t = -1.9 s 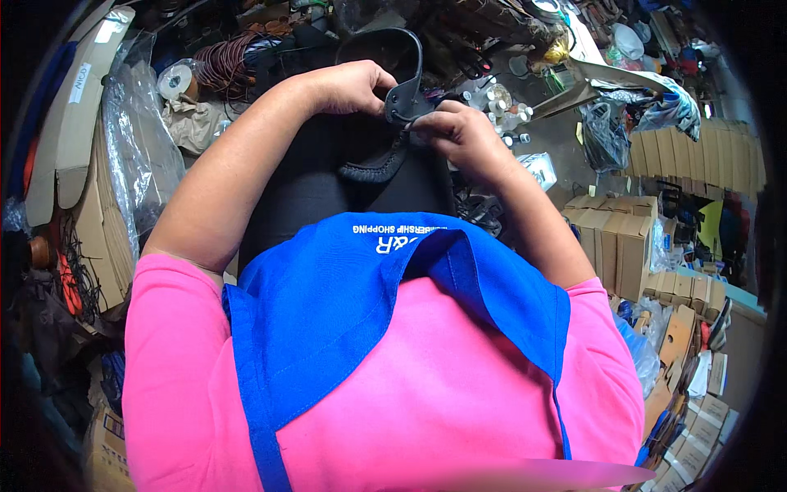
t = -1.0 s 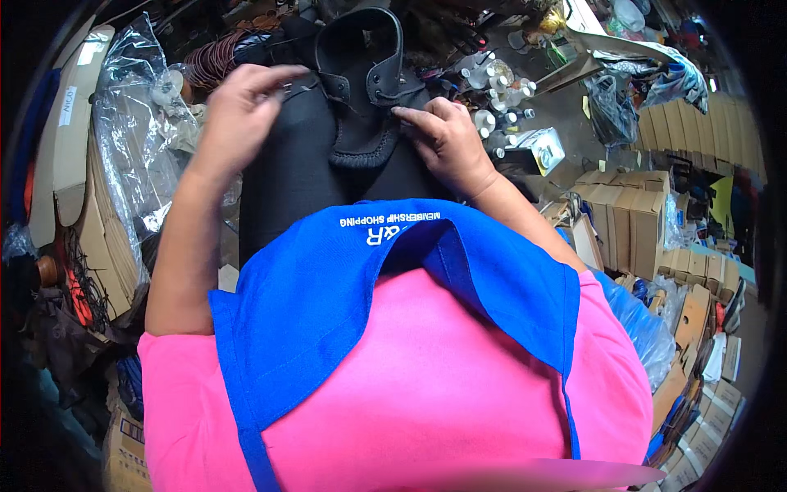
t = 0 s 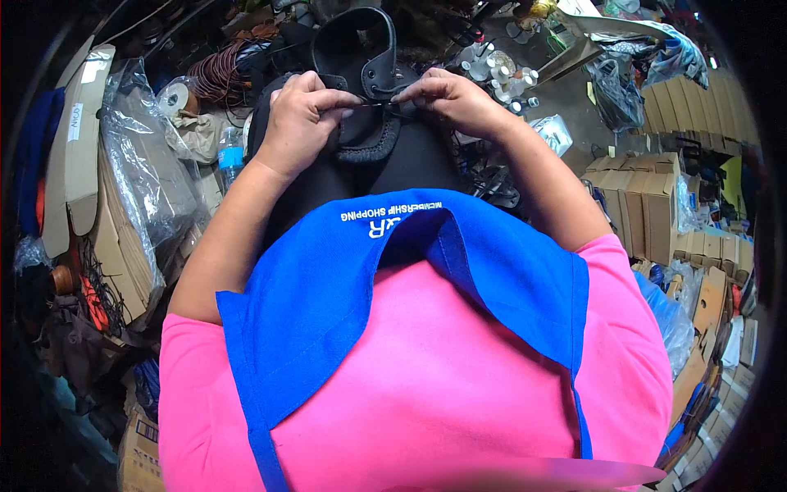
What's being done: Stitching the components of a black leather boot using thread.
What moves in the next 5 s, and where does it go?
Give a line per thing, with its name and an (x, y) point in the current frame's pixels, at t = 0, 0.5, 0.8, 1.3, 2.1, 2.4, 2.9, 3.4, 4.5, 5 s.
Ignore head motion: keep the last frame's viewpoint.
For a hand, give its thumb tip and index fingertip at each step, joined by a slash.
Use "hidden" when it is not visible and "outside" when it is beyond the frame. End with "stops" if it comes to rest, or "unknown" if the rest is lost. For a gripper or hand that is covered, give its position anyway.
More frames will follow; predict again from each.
black leather boot: (363, 86) (361, 86) (361, 86) (360, 85) (371, 84) (373, 71) stops
black stitching thread: (379, 105) (376, 105) (379, 104) (377, 103) (372, 105) (372, 98) (374, 103) (373, 101) (393, 81) (391, 82)
left hand: (344, 114)/(355, 100) (343, 111)/(351, 99) (349, 111)/(354, 100) (342, 114)/(354, 98) (362, 109)/(365, 92) (327, 108)/(325, 95) (467, 216)/(518, 168) (473, 241)/(527, 217) (411, 150)/(458, 124) (434, 161)/(499, 146)
right hand: (418, 107)/(396, 100) (412, 103)/(395, 100) (414, 107)/(392, 100) (412, 113)/(395, 97) (381, 106)/(387, 100) (393, 100)/(397, 96) (391, 109)/(389, 92) (389, 106)/(388, 92) (434, 88)/(427, 76) (414, 86)/(411, 77)

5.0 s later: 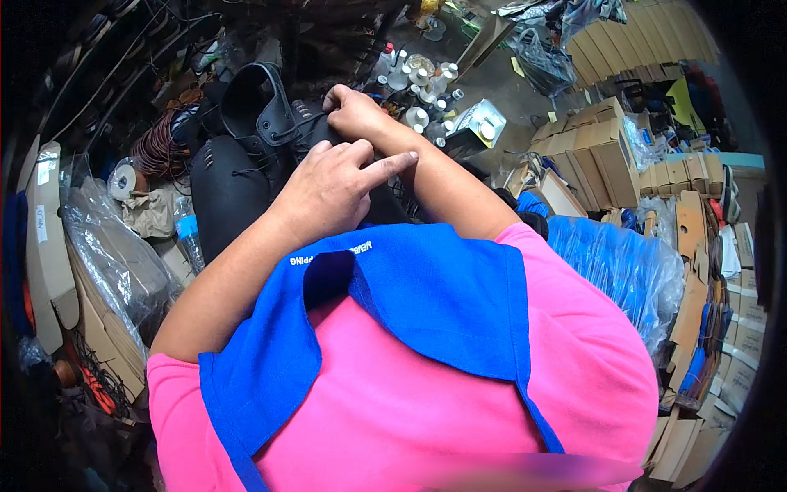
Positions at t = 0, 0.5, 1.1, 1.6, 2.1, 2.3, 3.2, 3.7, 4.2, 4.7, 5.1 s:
black leather boot: (264, 121) (264, 121) (264, 121) (264, 121) (264, 121) (264, 121) (269, 129) (276, 136) (276, 136) (282, 133) (284, 131)
black stitching thread: (309, 119) (307, 120) (307, 120) (307, 120) (318, 141) (307, 150) (289, 139) (324, 115) (329, 131) (315, 133) (316, 137)
left hand: (357, 186)/(413, 153) (355, 192)/(407, 157) (366, 191)/(416, 160) (366, 197)/(418, 170) (252, 157)/(255, 140) (266, 159)/(264, 149) (272, 160)/(275, 154) (174, 194)/(177, 194) (119, 220)/(127, 222) (285, 137)/(282, 106) (290, 141)/(290, 124)
right hand: (331, 117)/(327, 109) (329, 118)/(324, 110) (329, 118)/(323, 110) (330, 118)/(322, 111) (334, 141)/(332, 125) (332, 162)/(333, 143) (324, 133)/(315, 132) (376, 90)/(373, 90) (441, 61)/(437, 60) (328, 123)/(319, 119) (327, 129)/(321, 125)

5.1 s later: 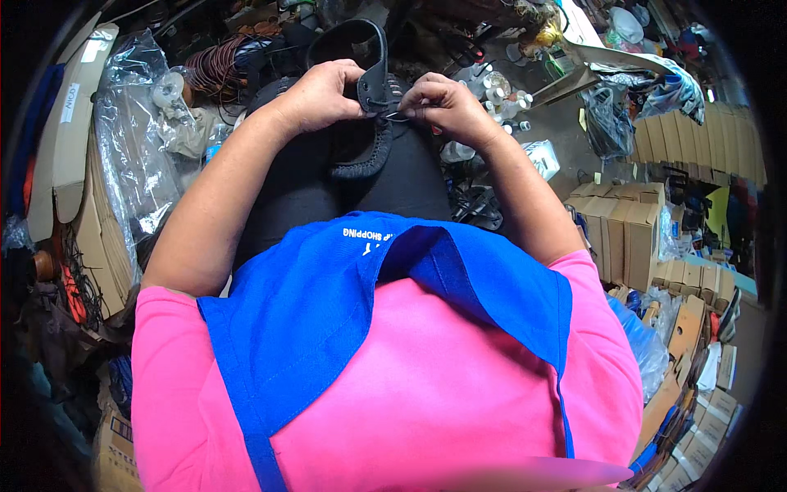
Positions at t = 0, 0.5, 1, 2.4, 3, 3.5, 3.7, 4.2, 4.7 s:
black stitching thread: (393, 117) (384, 119) (376, 114) (401, 100) (387, 122) (402, 108) (407, 105) (375, 111) (383, 122)
left hand: (368, 111)/(374, 94) (358, 120)/(373, 112) (350, 117)/(361, 111) (275, 43)/(301, 71) (217, 102)/(226, 102) (378, 87)/(367, 62) (371, 102)/(363, 97) (370, 104)/(371, 98) (369, 105)/(368, 101)
right hand: (407, 114)/(403, 108) (408, 128)/(396, 119) (406, 125)/(396, 121) (411, 114)/(414, 115) (408, 137)/(422, 140) (407, 128)/(418, 142) (414, 127)/(418, 140) (380, 118)/(398, 115) (395, 141)/(406, 133)

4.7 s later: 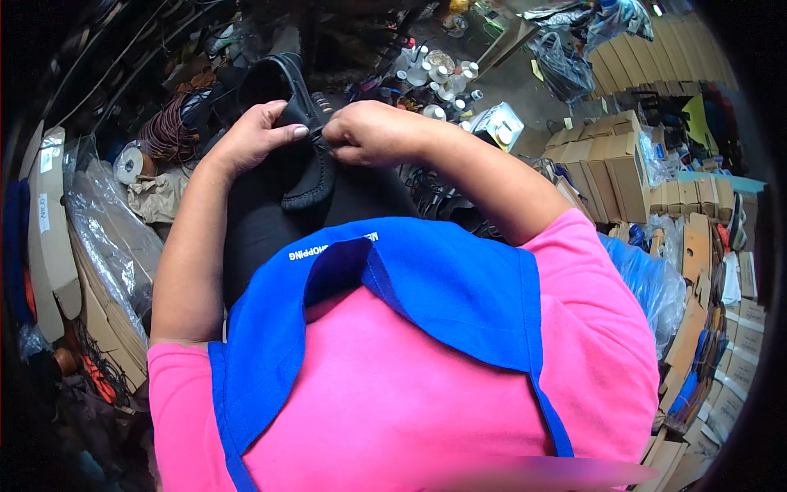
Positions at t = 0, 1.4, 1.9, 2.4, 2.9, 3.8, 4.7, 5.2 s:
black stitching thread: (322, 143) (319, 132) (326, 125) (342, 113) (342, 120) (340, 120) (340, 121) (332, 114)
left hand: (305, 130)/(305, 125) (299, 134)/(309, 123) (296, 141)/(306, 113) (312, 122)/(322, 112) (317, 123)/(323, 116) stops
right hand: (339, 156)/(347, 145) (363, 126)/(336, 119) (357, 116)/(337, 114) (372, 97)/(343, 101) (367, 97)/(343, 103) (357, 106)/(344, 106) (357, 107)/(342, 109) (347, 98)/(336, 99)

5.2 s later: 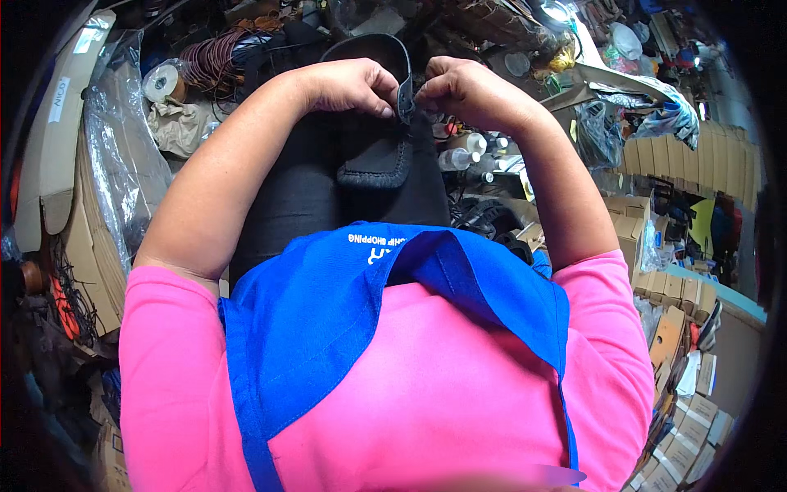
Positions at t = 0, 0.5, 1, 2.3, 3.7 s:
black stitching thread: (412, 116) (418, 130) (404, 120) (399, 126) (403, 130)
left hand: (389, 118)/(399, 116) (388, 127)/(399, 116) (378, 107)/(390, 92) (354, 132)/(365, 124) (364, 155)/(367, 143)
right hand: (433, 107)/(422, 103) (435, 128)/(421, 121) (422, 128)/(412, 121) (431, 120)/(410, 114) (430, 132)/(411, 122)

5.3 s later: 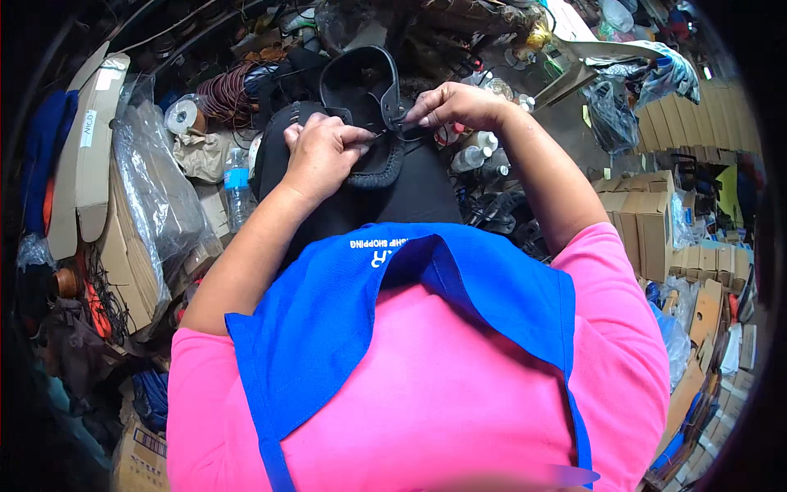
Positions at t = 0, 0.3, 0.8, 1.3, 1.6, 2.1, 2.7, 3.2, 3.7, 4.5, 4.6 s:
black stitching thread: (400, 129) (403, 131) (395, 129) (398, 126) (401, 126) (395, 128) (406, 110) (389, 118) (416, 110) (424, 122) (427, 120)
left hand: (362, 150)/(365, 142) (367, 138)/(372, 130) (365, 147)/(363, 137) (365, 144)/(365, 128) (380, 135)/(371, 121) (366, 136)/(362, 131) (367, 136)/(371, 126) (371, 136)/(372, 126) (272, 187)/(279, 181) (206, 163)/(212, 176) (206, 158)/(211, 169)

